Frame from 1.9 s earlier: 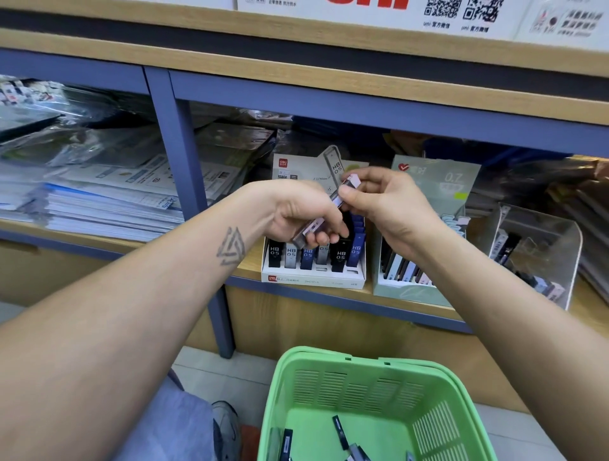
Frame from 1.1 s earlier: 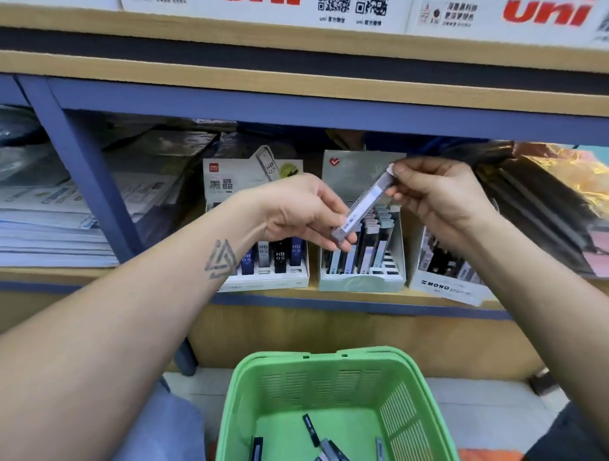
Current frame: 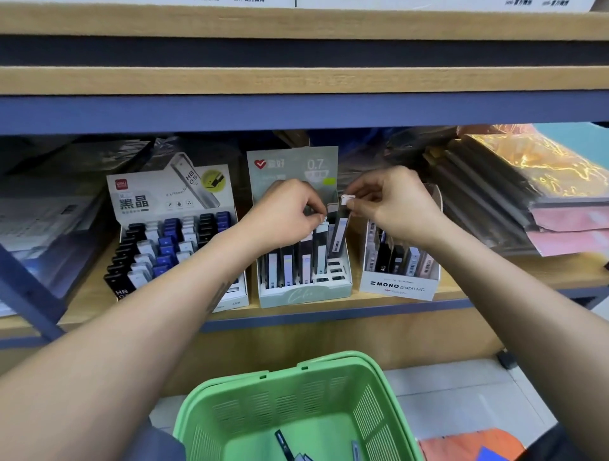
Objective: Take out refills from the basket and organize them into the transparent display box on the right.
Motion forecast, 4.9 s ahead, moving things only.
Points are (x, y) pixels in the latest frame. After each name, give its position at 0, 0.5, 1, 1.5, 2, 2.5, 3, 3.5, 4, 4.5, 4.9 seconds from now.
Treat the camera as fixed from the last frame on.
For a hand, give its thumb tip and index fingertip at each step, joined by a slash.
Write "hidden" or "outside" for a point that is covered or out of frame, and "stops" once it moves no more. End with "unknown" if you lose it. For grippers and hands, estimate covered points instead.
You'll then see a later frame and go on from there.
bunch of lead refill cases: hidden hidden hidden hidden hidden hidden hidden hidden outside outside (288, 451)
left hand: (322, 212)/(327, 211) (324, 213)/(329, 213) (324, 214)/(328, 214) (321, 205)/(328, 203) (307, 346)/(303, 347) (283, 460)/(291, 447) outside outside outside (306, 457)/outside (300, 457)/outside
right hand: (348, 200)/(344, 193) (338, 202)/(336, 200) (343, 206)/(335, 198) (353, 211)/(335, 202) (338, 346)/(331, 349) (343, 454)/(337, 447) outside outside outside/(321, 460) outside outside

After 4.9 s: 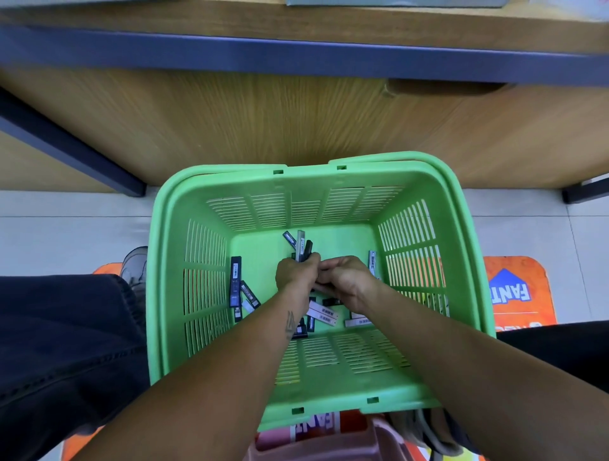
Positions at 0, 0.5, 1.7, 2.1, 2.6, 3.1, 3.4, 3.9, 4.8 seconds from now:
bunch of lead refill cases: (303, 253) (310, 251) (311, 258) (321, 239) (424, 139) hidden hidden hidden hidden
light blue lead refill case: (372, 263) hidden (339, 244) (357, 215) (484, 119) hidden outside outside outside
left hand: (315, 259)/(313, 267) (281, 255)/(299, 245) (324, 267)/(323, 262) (336, 258)/(338, 243) (447, 183)/(467, 151) unknown
right hand: (314, 282)/(309, 273) (376, 268)/(370, 255) (327, 258)/(331, 248) (344, 236)/(345, 218) (494, 160)/(482, 70) unknown

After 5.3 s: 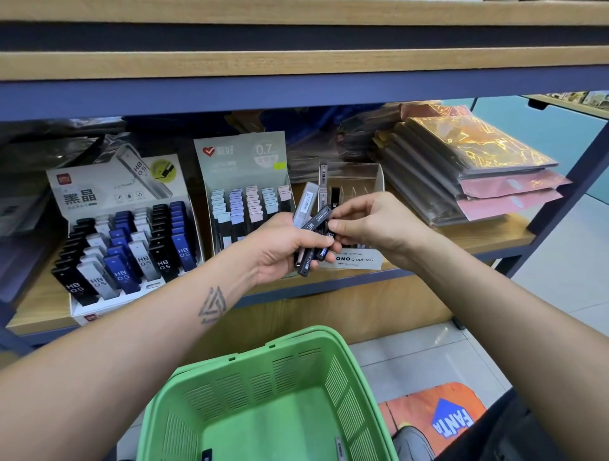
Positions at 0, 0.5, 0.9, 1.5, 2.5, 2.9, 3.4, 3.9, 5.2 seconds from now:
bunch of lead refill cases: (309, 233) (300, 227) (297, 213) (289, 198) (291, 205) (291, 206) (284, 208) (289, 203) (294, 212)
black lead refill case: (325, 246) (331, 226) (363, 182) (339, 192) (334, 203) stops
black lead refill case: hidden hidden hidden hidden hidden hidden (314, 205) (345, 189) hidden
left hand: (332, 245)/(336, 237) (323, 236)/(324, 229) (317, 222)/(314, 216) (309, 210)/(306, 200) (309, 217)/(306, 208) (310, 218)/(311, 212) (304, 221)/(308, 216) (309, 218)/(307, 210) (320, 220)/(322, 216)
right hand: (331, 227)/(330, 222) (344, 217)/(340, 209) (372, 175)/(375, 164) (342, 192)/(341, 183) (345, 194)/(331, 184) (342, 185)/(333, 176) (322, 196)/(316, 188) (348, 179)/(347, 170) (310, 201)/(306, 197)

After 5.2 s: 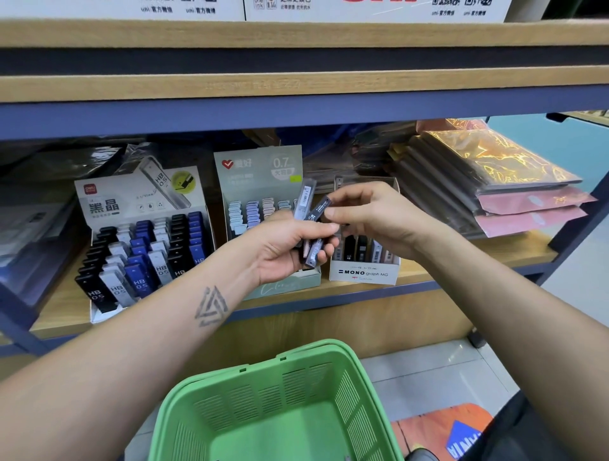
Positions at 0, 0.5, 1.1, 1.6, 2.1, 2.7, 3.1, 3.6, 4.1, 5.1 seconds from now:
bunch of lead refill cases: (310, 226) (309, 228) (297, 220) (303, 219) (308, 218) (318, 220) (319, 212) (320, 213) (323, 217) (324, 224)
black lead refill case: (318, 210) (324, 216) (329, 221) (339, 220) (344, 215) (353, 223) (385, 211) (366, 245) stops
left hand: (337, 235)/(339, 231) (339, 244)/(340, 236) (326, 221)/(335, 225) (331, 233)/(333, 230) (335, 238)/(337, 231) (342, 240)/(348, 232) (346, 228)/(335, 224) (346, 229)/(333, 225) (347, 237)/(336, 233) (349, 246)/(337, 238)
right hand: (327, 215)/(322, 211) (329, 228)/(322, 230) (343, 211)/(332, 205) (349, 209)/(343, 197) (357, 209)/(344, 193) (365, 207)/(359, 199) (392, 201)/(392, 194) (366, 238)/(367, 233) (364, 248)/(363, 237) (365, 243)/(360, 236)

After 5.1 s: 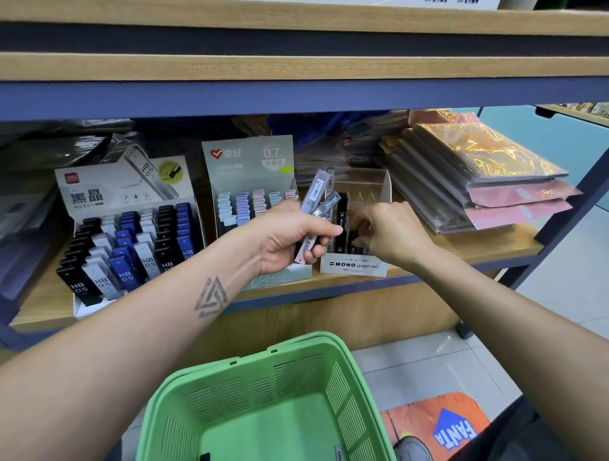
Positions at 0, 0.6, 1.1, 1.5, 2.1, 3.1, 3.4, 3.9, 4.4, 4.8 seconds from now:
bunch of lead refill cases: (315, 215) (304, 217) (293, 198) (299, 192) (306, 187) (316, 211) (321, 210) (312, 214) (309, 187) (306, 196)
black lead refill case: hidden (335, 204) (339, 202) (339, 207) (369, 178) (355, 210) hidden hidden hidden (358, 205)
black lead refill case: hidden hidden hidden hidden hidden hidden (343, 203) (353, 201) (355, 199) (376, 187)
left hand: (339, 237)/(327, 229) (340, 231)/(326, 225) (321, 215)/(317, 211) (325, 210)/(319, 206) (341, 189)/(329, 195) (334, 215)/(337, 209) (339, 221)/(347, 216) (336, 214)/(344, 217) (333, 207)/(328, 198) (336, 198)/(332, 199)
right hand: (356, 235)/(351, 227) (346, 198)/(343, 194) (351, 217)/(343, 190) (348, 210)/(348, 199) (373, 170)/(373, 154) (366, 202)/(359, 192) (348, 188)/(345, 194) (359, 195)/(354, 185) (357, 212)/(355, 200) (371, 185)/(371, 172)

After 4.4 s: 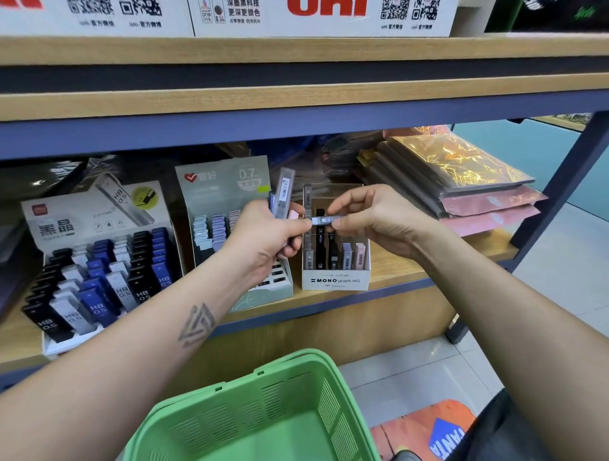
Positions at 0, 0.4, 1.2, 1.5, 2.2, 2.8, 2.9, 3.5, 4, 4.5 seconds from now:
bunch of lead refill cases: (284, 207) (280, 216) (286, 228) (291, 232) (296, 239) (299, 261) (291, 257) (224, 213) (176, 203) (75, 239)
black lead refill case: (324, 221) (345, 207) (331, 226) (330, 226) hidden hidden hidden hidden hidden hidden
translucent grey HB refill case: hidden hidden hidden hidden hidden (298, 226) (302, 223) (292, 212) (231, 240) (126, 256)
left hand: (308, 226)/(303, 217) (310, 217)/(307, 218) (313, 228)/(309, 227) (317, 235)/(315, 236) (314, 252)/(328, 236) (325, 254)/(324, 244) (327, 241)/(322, 239) (264, 203)/(262, 205) (214, 221)/(205, 217) (89, 229)/(99, 226)
right hand: (333, 230)/(330, 218) (346, 201)/(345, 189) (340, 219)/(339, 214) (353, 217)/(345, 214) (313, 233)/(309, 231) (308, 212)/(299, 206) (312, 208)/(306, 202) (305, 218)/(303, 210) (216, 235)/(212, 210) (134, 232)/(133, 224)

